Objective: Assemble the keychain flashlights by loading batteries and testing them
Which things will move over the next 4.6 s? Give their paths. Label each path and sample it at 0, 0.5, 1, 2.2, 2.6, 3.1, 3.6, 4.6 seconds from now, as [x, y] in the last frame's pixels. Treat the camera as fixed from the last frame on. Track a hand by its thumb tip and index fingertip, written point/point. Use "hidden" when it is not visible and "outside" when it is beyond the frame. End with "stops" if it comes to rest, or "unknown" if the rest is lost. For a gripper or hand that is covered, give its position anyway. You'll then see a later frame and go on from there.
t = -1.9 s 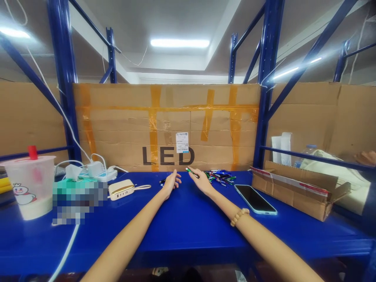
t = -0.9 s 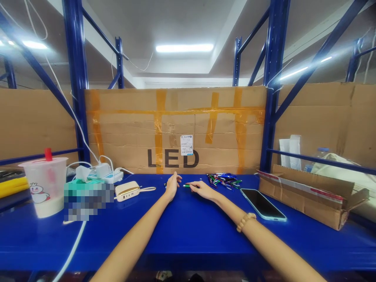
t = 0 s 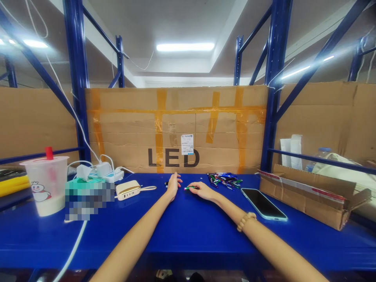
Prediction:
green keychain flashlight: [190, 188] [190, 188] [190, 188] [188, 189] [189, 189] [190, 188] [189, 189] [176, 182]
left hand: [176, 172]/[180, 177] [176, 172]/[180, 177] [176, 171]/[181, 177] [177, 172]/[181, 177] [179, 172]/[182, 177] [178, 171]/[185, 178] [181, 172]/[185, 179] [174, 184]/[178, 181]
right hand: [189, 189]/[185, 190] [190, 188]/[185, 189] [189, 190]/[185, 190] [189, 188]/[187, 194] [189, 190]/[185, 192] [189, 189]/[185, 191] [190, 186]/[187, 192] [203, 184]/[207, 184]

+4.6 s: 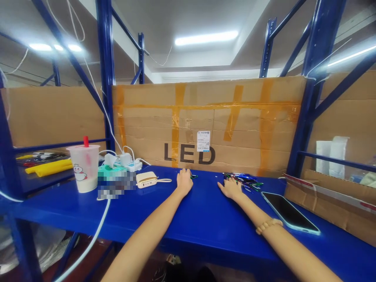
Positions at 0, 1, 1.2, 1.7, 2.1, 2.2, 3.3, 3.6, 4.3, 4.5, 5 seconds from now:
purple keychain flashlight: hidden [206, 183] [207, 184] [205, 184] [205, 181] [205, 181] [204, 183] [203, 181] [203, 179] [201, 178] [200, 178]
left hand: [189, 178]/[193, 176] [202, 184]/[205, 180] [203, 186]/[205, 183] [205, 186]/[204, 185] [203, 182]/[204, 182] [203, 182]/[204, 182] [203, 185]/[205, 184] [201, 185]/[202, 182] [202, 180]/[201, 182] [201, 177]/[199, 180] [200, 176]/[198, 181]
right hand: [218, 182]/[222, 182] [210, 185]/[207, 185] [210, 185]/[207, 184] [206, 183]/[206, 190] [205, 179]/[205, 188] [205, 181]/[203, 186] [205, 184]/[203, 184] [201, 181]/[204, 181] [205, 180]/[201, 179] [203, 179]/[201, 180] [200, 182]/[199, 180]

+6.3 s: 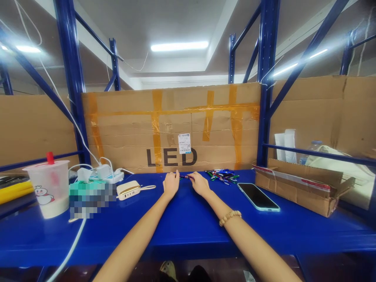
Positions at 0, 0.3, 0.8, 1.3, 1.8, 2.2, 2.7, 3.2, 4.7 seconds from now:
left hand: [178, 170]/[179, 181] [178, 170]/[180, 182] [182, 173]/[181, 185] [177, 169]/[184, 176] [171, 168]/[180, 173] [172, 168]/[181, 175] [175, 167]/[181, 175] [177, 169]/[183, 176] [182, 169]/[186, 174]
right hand: [191, 178]/[186, 176] [186, 175]/[183, 181] [185, 176]/[184, 182] [185, 175]/[188, 184] [184, 177]/[187, 185] [182, 181]/[187, 186] [181, 183]/[186, 187] [178, 181]/[181, 185] [186, 177]/[186, 183]

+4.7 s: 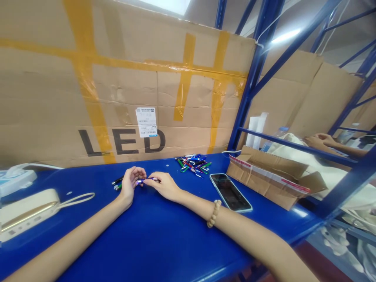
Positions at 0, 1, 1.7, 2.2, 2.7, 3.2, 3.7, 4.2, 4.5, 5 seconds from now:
purple keychain flashlight: [149, 181] [149, 181] [150, 181] [149, 181] [148, 182] [145, 182] [155, 176] hidden hidden hidden
green keychain flashlight: hidden hidden hidden hidden hidden hidden hidden hidden [167, 169] [160, 174]
left hand: [137, 167]/[144, 173] [137, 166]/[142, 175] [135, 167]/[142, 176] [136, 168]/[141, 176] [136, 168]/[142, 176] [143, 171]/[145, 176] [146, 186]/[158, 174] [139, 189]/[152, 180] [150, 185]/[153, 181] [146, 177]/[150, 175]
right hand: [144, 179]/[144, 185] [143, 180]/[146, 188] [144, 180]/[147, 186] [142, 182]/[146, 186] [142, 183]/[144, 186] [146, 179]/[144, 185] [160, 180]/[155, 173] [164, 177]/[177, 173] [164, 176]/[166, 174] [162, 178]/[160, 171]

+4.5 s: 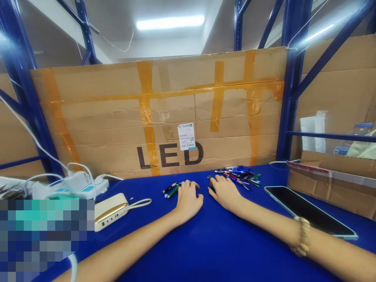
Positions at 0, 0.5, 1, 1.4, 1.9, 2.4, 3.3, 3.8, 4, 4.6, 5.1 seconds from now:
green keychain flashlight: [211, 179] [206, 184] [200, 183] [204, 183] [199, 184] [204, 187] [204, 189] [203, 190] stops
left hand: [198, 195]/[201, 191] [193, 186]/[197, 184] [194, 176]/[194, 188] [199, 176]/[200, 185] [190, 179]/[193, 182] stops
right hand: [210, 186]/[211, 184] [208, 188]/[204, 181] [202, 187]/[194, 178] [202, 184]/[194, 179] [201, 183]/[194, 183] [199, 186]/[198, 190] [198, 191]/[196, 192] [198, 191]/[197, 194] [197, 191]/[197, 195] [198, 193]/[196, 194] [197, 195]/[196, 197]

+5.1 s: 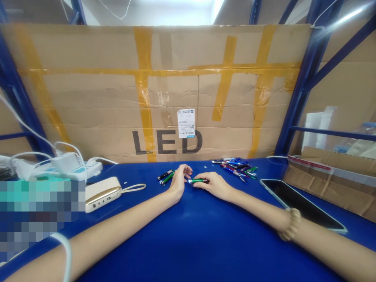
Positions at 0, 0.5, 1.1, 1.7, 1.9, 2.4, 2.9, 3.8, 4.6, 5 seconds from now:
green keychain flashlight: [199, 181] [199, 182] [198, 182] [199, 183] [200, 183] [198, 183] [198, 183] [199, 183] [191, 176] hidden
left hand: [186, 164]/[192, 171] [185, 165]/[191, 172] [186, 165]/[192, 172] [185, 166]/[192, 174] [186, 166]/[192, 173] [186, 166]/[192, 173] [186, 166]/[192, 174] [186, 167]/[192, 174] [187, 183]/[198, 178] [180, 179]/[191, 175]
right hand: [193, 183]/[191, 184] [193, 184]/[191, 184] [192, 185]/[191, 185] [192, 184]/[193, 189] [192, 184]/[194, 188] [193, 184]/[190, 187] [192, 184]/[192, 188] [192, 184]/[191, 187] [209, 174]/[215, 165] [212, 173]/[222, 172]

